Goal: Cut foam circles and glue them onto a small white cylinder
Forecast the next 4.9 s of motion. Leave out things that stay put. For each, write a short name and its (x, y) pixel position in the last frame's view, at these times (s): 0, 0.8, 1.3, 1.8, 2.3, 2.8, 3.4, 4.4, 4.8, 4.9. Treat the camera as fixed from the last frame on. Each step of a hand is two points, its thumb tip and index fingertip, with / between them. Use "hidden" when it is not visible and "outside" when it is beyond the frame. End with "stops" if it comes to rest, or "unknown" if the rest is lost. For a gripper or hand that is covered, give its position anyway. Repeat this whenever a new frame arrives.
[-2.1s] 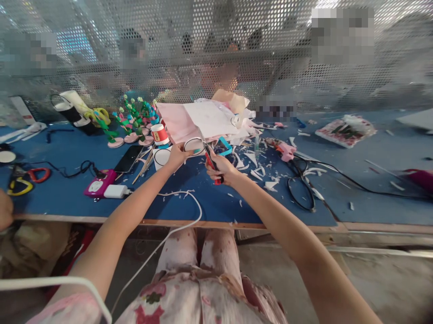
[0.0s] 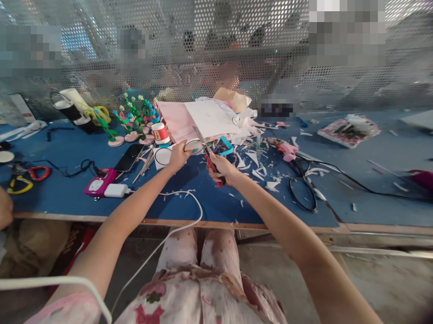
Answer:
red-and-black-handled scissors: (209, 159) (209, 160) (208, 159) (208, 159) (208, 159) (208, 159) (210, 159) (230, 146) (227, 144) (223, 146)
white foam piece with black circle: (194, 146) (194, 147) (193, 147) (193, 146) (194, 147) (195, 147) (197, 146) (204, 149) (198, 144) (197, 143)
left hand: (192, 151)/(191, 149) (192, 152)/(191, 150) (192, 152)/(192, 152) (190, 150)/(190, 151) (191, 152)/(193, 151) (190, 151)/(193, 150) (192, 151)/(193, 150) (202, 154)/(198, 142) (198, 145)/(189, 141) (195, 143)/(186, 142)
right hand: (208, 151)/(209, 163) (207, 151)/(208, 163) (206, 151)/(208, 164) (209, 153)/(208, 163) (208, 153)/(208, 163) (207, 152)/(208, 163) (207, 147)/(209, 160) (213, 145)/(226, 149) (213, 145)/(220, 148) (210, 148)/(217, 150)

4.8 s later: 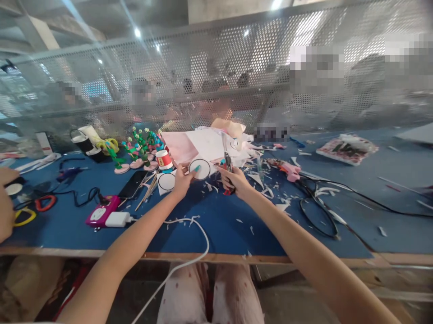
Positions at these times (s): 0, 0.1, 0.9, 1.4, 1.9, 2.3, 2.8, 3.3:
red-and-black-handled scissors: (228, 167) (224, 170) (214, 176) stops
white foam piece with black circle: (200, 168) (199, 168) (191, 165) (193, 165) (195, 166) (196, 167) (194, 167) (193, 166)
left hand: (200, 170)/(191, 166) (197, 168)/(188, 167) (194, 168)/(178, 163) (196, 168)/(183, 159) (199, 171)/(185, 164) (199, 172)/(188, 165) (195, 168)/(187, 157) (193, 170)/(185, 164)
right hand: (214, 169)/(221, 172) (212, 172)/(219, 174) (211, 172)/(208, 166) (210, 177)/(203, 170) (211, 176)/(207, 175) (213, 175)/(205, 174) (211, 177)/(206, 178) (211, 178)/(208, 181)

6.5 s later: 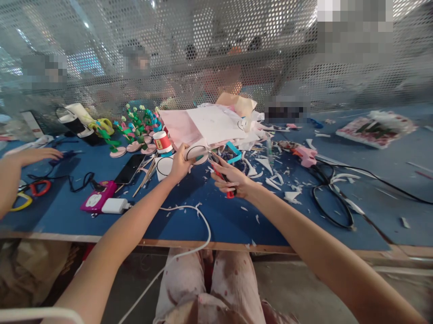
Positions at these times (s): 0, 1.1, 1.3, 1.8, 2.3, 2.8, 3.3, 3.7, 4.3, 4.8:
red-and-black-handled scissors: (217, 166) (218, 167) (218, 167) (214, 162) (214, 165) (216, 165) (219, 165) (217, 164) (218, 166) (229, 158)
white foam piece with black circle: (197, 154) (200, 156) (200, 156) (194, 152) (194, 152) (198, 155) (204, 157) (197, 153) (204, 160) (207, 162)
left hand: (198, 158)/(190, 152) (204, 162)/(194, 156) (201, 161)/(194, 154) (196, 155)/(189, 150) (195, 157)/(189, 149) (198, 159)/(191, 154) (204, 163)/(198, 151) (197, 156)/(186, 147) (202, 164)/(197, 157) (205, 165)/(199, 154)
right hand: (212, 164)/(206, 154) (213, 165)/(205, 155) (213, 164)/(205, 153) (209, 163)/(211, 148) (210, 166)/(206, 153) (210, 166)/(206, 154) (212, 163)/(207, 150) (211, 164)/(204, 153) (210, 163)/(204, 156) (226, 150)/(222, 152)

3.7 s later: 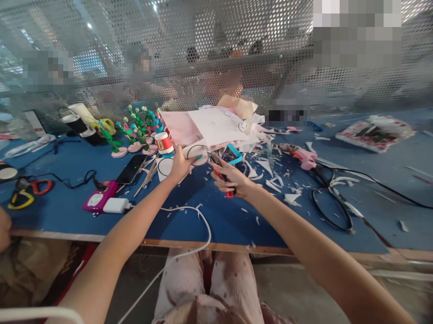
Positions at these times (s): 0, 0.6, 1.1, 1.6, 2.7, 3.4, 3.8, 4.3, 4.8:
red-and-black-handled scissors: (217, 166) (218, 167) (230, 159) (225, 160) (226, 157) (217, 163) stops
white foam piece with black circle: (198, 154) (205, 162) (208, 163) (200, 156) (200, 159) (194, 151) (194, 151) (196, 153) (198, 155)
left hand: (198, 157)/(187, 148) (202, 165)/(198, 158) (206, 167)/(199, 155) (202, 159)/(191, 150) (203, 154)/(199, 144) (197, 156)/(186, 145) (195, 155)/(186, 146) (195, 158)/(189, 150) (197, 160)/(191, 152)
right hand: (212, 165)/(205, 154) (211, 165)/(205, 158) (227, 152)/(222, 154) (218, 160)/(224, 142) (221, 160)/(226, 149) (213, 166)/(210, 149) stops

